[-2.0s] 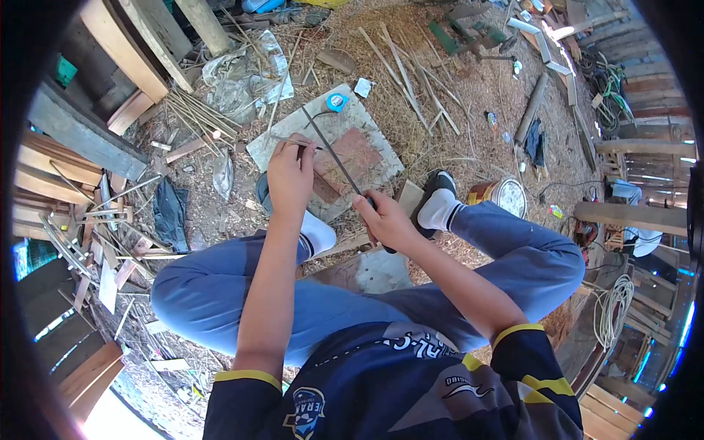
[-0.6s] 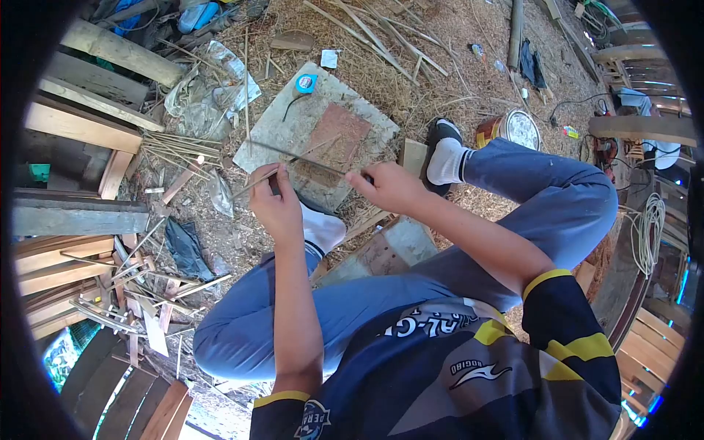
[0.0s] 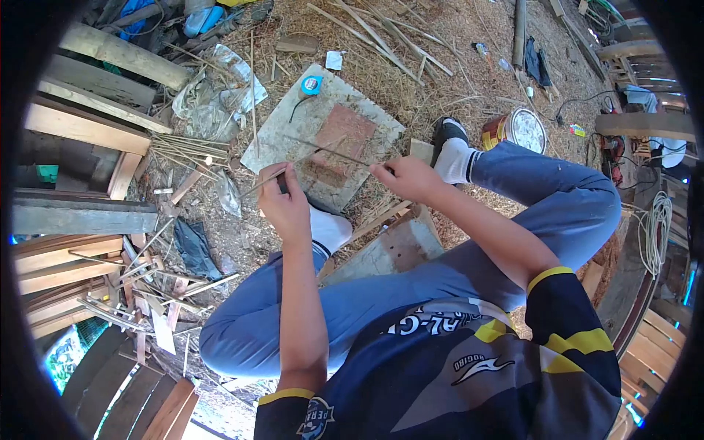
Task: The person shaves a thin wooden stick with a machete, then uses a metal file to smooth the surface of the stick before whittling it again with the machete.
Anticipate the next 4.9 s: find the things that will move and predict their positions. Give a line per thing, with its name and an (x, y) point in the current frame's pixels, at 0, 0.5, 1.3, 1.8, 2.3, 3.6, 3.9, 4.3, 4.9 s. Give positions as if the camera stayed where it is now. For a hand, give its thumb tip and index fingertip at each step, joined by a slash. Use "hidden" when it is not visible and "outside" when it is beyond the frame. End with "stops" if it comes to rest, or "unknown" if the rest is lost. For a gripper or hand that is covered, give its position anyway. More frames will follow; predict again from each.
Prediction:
machete with black handle: (347, 157) (366, 158) (372, 153) (383, 151) (347, 165) (375, 156) stops
thin wooden stick: (293, 164) (294, 168) (298, 168) (302, 163) (301, 170) (307, 170) stops
left hand: (288, 165)/(285, 165) (290, 168)/(287, 169) (296, 167)/(293, 168) (295, 165)/(292, 162) (298, 170)/(294, 174) (305, 168)/(301, 169) (305, 169)/(303, 169) (307, 170)/(304, 171) (307, 168)/(302, 176)
right hand: (371, 171)/(392, 182) (380, 170)/(400, 178) (396, 165)/(415, 172) (403, 161)/(421, 173) (376, 181)/(396, 192) (394, 170)/(408, 176) stops

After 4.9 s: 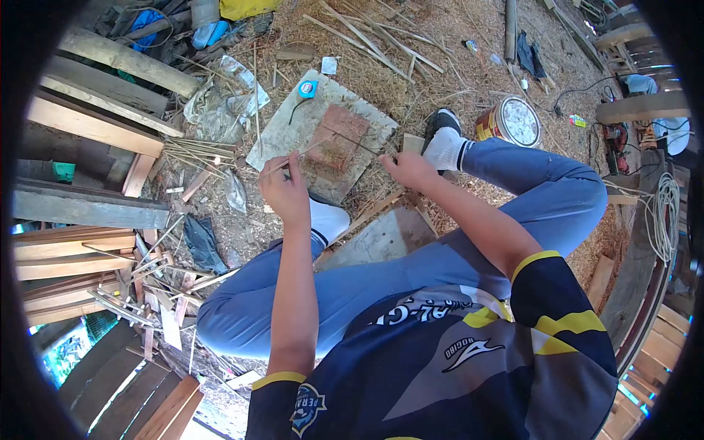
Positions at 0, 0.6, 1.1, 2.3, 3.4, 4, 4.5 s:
machete with black handle: (364, 148) (350, 150) (350, 153) (373, 147) (337, 151) (331, 151) (358, 150)
left hand: (295, 154)/(291, 162) (287, 151)/(284, 160) (288, 151)/(286, 158) (304, 151)/(302, 149) (288, 151)/(286, 151) stops
right hand: (382, 158)/(399, 168) (375, 163)/(392, 172) (374, 165)/(391, 173) (389, 158)/(406, 168) (361, 166)/(376, 176) (359, 165)/(378, 176) (376, 159)/(394, 170)

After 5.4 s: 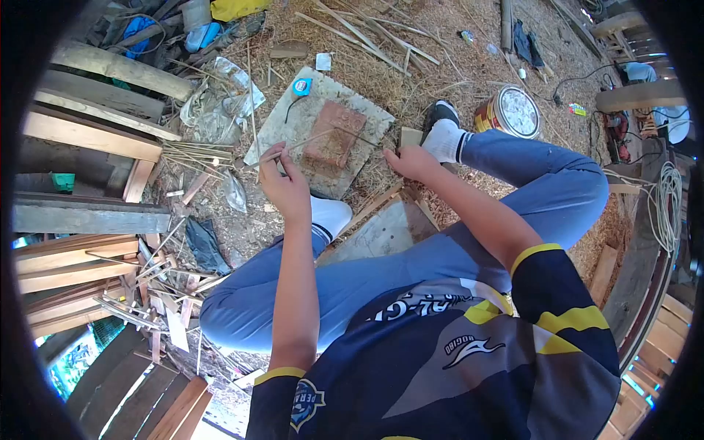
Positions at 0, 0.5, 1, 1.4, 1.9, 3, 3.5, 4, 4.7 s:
machete with black handle: (372, 144) (328, 148) (332, 148) (340, 148) (355, 145) (368, 142) (363, 142) (342, 149) (356, 146)
right hand: (386, 154)/(403, 167) (355, 163)/(374, 171) (360, 162)/(376, 170) (363, 161)/(381, 171) (376, 157)/(394, 166) (381, 152)/(398, 161) (381, 154)/(399, 166) (368, 160)/(386, 168) (381, 157)/(398, 166)

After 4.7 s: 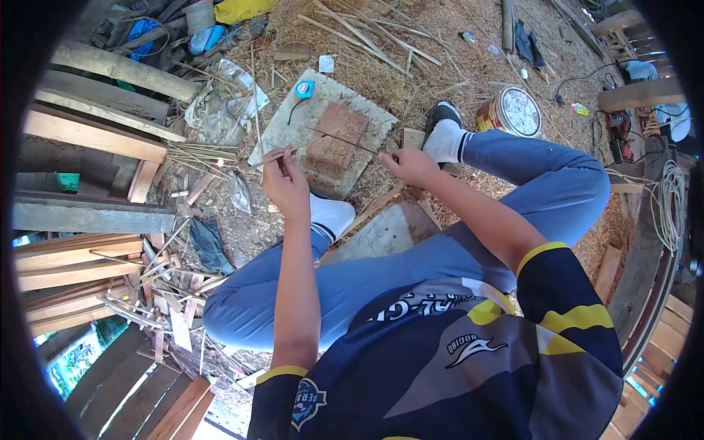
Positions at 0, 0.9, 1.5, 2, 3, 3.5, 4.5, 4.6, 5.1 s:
machete with black handle: (359, 146) (359, 147) (373, 144) (358, 147) (369, 144) (363, 144) (372, 144) (364, 146) (369, 143)

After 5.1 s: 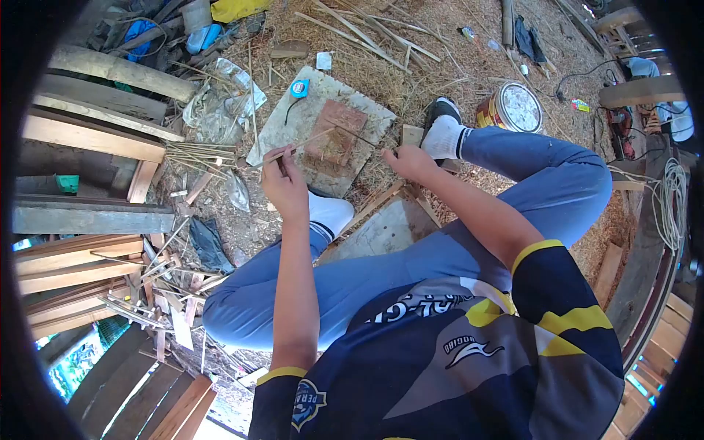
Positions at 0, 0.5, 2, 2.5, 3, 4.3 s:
machete with black handle: (367, 141) (342, 147) (408, 89) (480, 35) (574, 16) (514, 20)
thin wooden stick: (295, 146) (295, 145) (283, 140) (324, 123) (423, 122) (530, 4)
left hand: (286, 152)/(286, 149) (282, 151)/(281, 150) (246, 167)/(245, 164) (252, 176)/(251, 169) (372, 335)/(391, 299) (507, 29)/(513, 47)
right hand: (383, 153)/(400, 161) (369, 159)/(383, 166) (395, 97)/(398, 118) (452, 54)/(445, 60) (537, 32)/(533, 39) (565, 71)/(569, 67)

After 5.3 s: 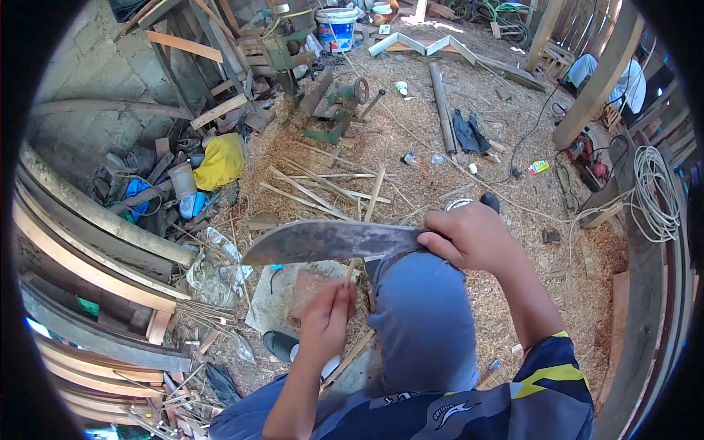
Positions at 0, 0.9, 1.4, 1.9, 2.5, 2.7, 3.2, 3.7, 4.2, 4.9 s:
machete with black handle: (357, 239) (360, 242) (371, 238) (361, 245) (372, 229) (362, 242) (365, 232) (351, 245) (359, 232) (359, 231)
thin wooden stick: (362, 236) (375, 226) (368, 253) (391, 210) (358, 284) (373, 223) (350, 285) (372, 216) (350, 271) (349, 275)
left hand: (344, 291)/(352, 294) (359, 279)/(363, 288) (354, 301)/(358, 300) (372, 260)/(374, 267) (346, 318)/(351, 319) (359, 277)/(364, 280) (339, 320)/(343, 319) (357, 268)/(359, 265) (341, 310)/(344, 309) (342, 313)/(344, 309)
right hand: (419, 239)/(439, 237) (420, 238)/(437, 233) (427, 237)/(444, 232) (415, 244)/(435, 236) (430, 237)/(446, 234) (418, 242)/(439, 237) (427, 238)/(440, 234) (405, 247)/(429, 240) (418, 240)/(431, 235) (416, 240)/(431, 237)

